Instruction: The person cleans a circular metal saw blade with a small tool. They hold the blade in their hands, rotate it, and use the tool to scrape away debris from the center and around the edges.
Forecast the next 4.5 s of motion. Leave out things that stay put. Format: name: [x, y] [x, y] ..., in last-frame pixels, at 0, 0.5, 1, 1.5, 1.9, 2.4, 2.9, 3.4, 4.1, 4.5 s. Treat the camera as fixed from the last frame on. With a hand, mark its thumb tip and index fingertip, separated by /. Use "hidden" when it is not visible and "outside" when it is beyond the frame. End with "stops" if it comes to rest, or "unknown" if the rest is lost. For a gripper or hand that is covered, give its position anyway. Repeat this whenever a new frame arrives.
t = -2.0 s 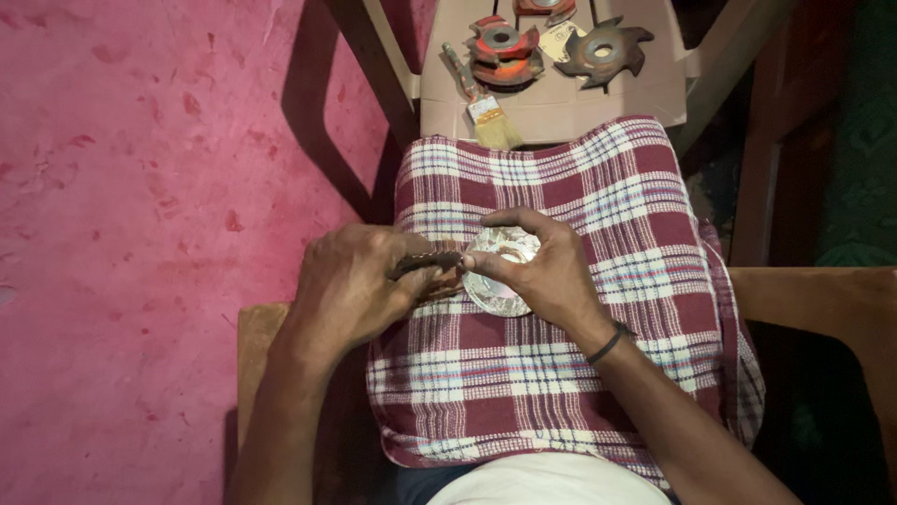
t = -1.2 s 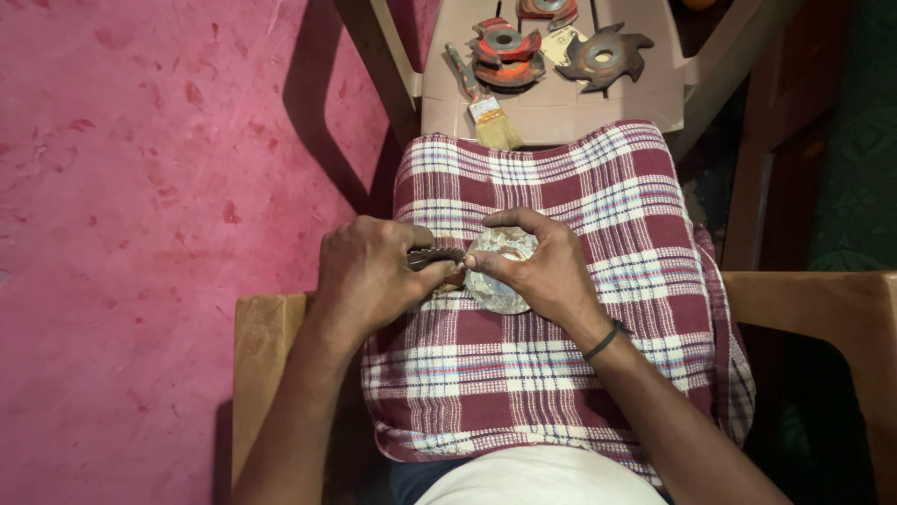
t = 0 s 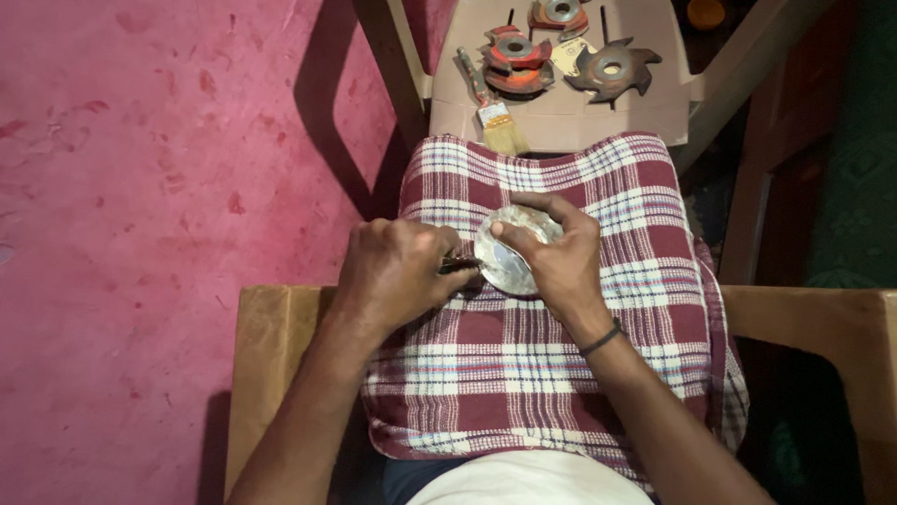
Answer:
right hand: [495, 231]/[510, 202] [496, 231]/[513, 203] [494, 227]/[511, 203] [496, 222]/[516, 198] stops

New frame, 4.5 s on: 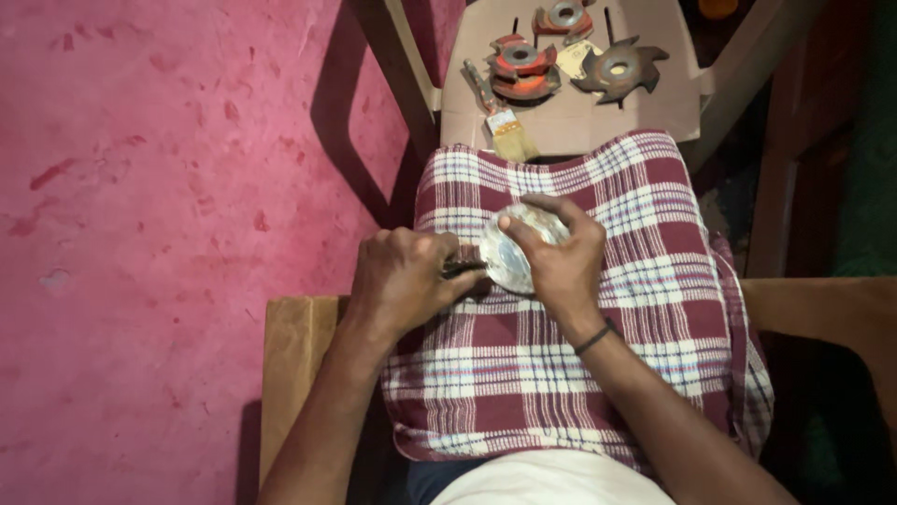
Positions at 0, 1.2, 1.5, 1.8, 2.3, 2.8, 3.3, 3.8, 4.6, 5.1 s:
round silver grinding disc: [524, 248] [530, 251] [527, 248] [526, 244] [525, 245] [575, 226] [551, 214] [546, 239] [526, 251] [524, 244]
right hand: [503, 224]/[522, 201] [512, 225]/[527, 204] [509, 222]/[526, 204] [508, 217]/[525, 198] [508, 221]/[523, 202] [575, 204]/[526, 199] [563, 212]/[559, 210] [537, 214]/[542, 197] [504, 231]/[524, 204] [501, 221]/[522, 198]

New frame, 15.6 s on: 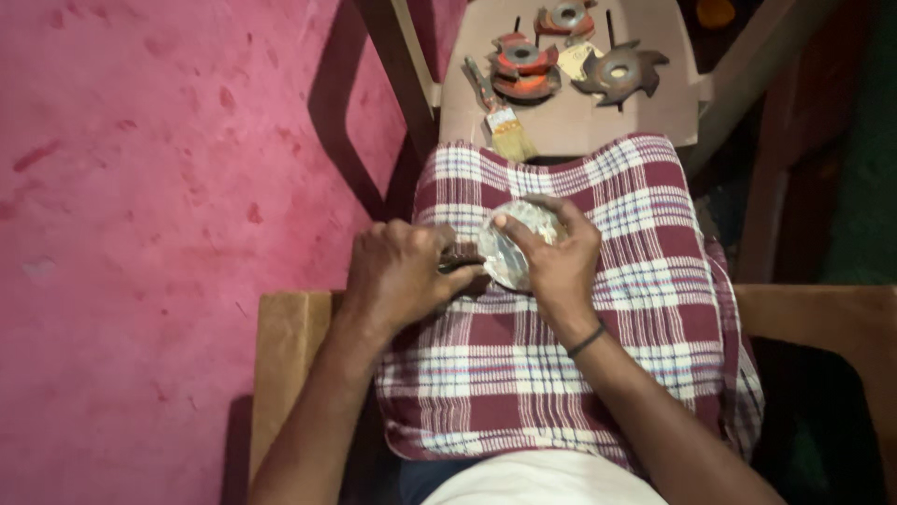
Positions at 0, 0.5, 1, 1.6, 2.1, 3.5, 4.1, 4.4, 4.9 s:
round silver grinding disc: [521, 245] [529, 254] [567, 232] [541, 249] [532, 259] [520, 246] [524, 252] [535, 248] [522, 248]
left hand: [478, 274]/[450, 248] [476, 274]/[446, 248] [469, 280]/[454, 257] [475, 276]/[459, 250] [478, 271]/[449, 256] [484, 279]/[460, 258] [479, 274]/[439, 265] stops
right hand: [502, 222]/[522, 201] [509, 230]/[528, 210] [558, 208]/[576, 191] [518, 234]/[540, 203] [506, 237]/[525, 210] [502, 223]/[518, 203] [507, 230]/[521, 209] [520, 224]/[537, 203] [504, 226]/[520, 202]

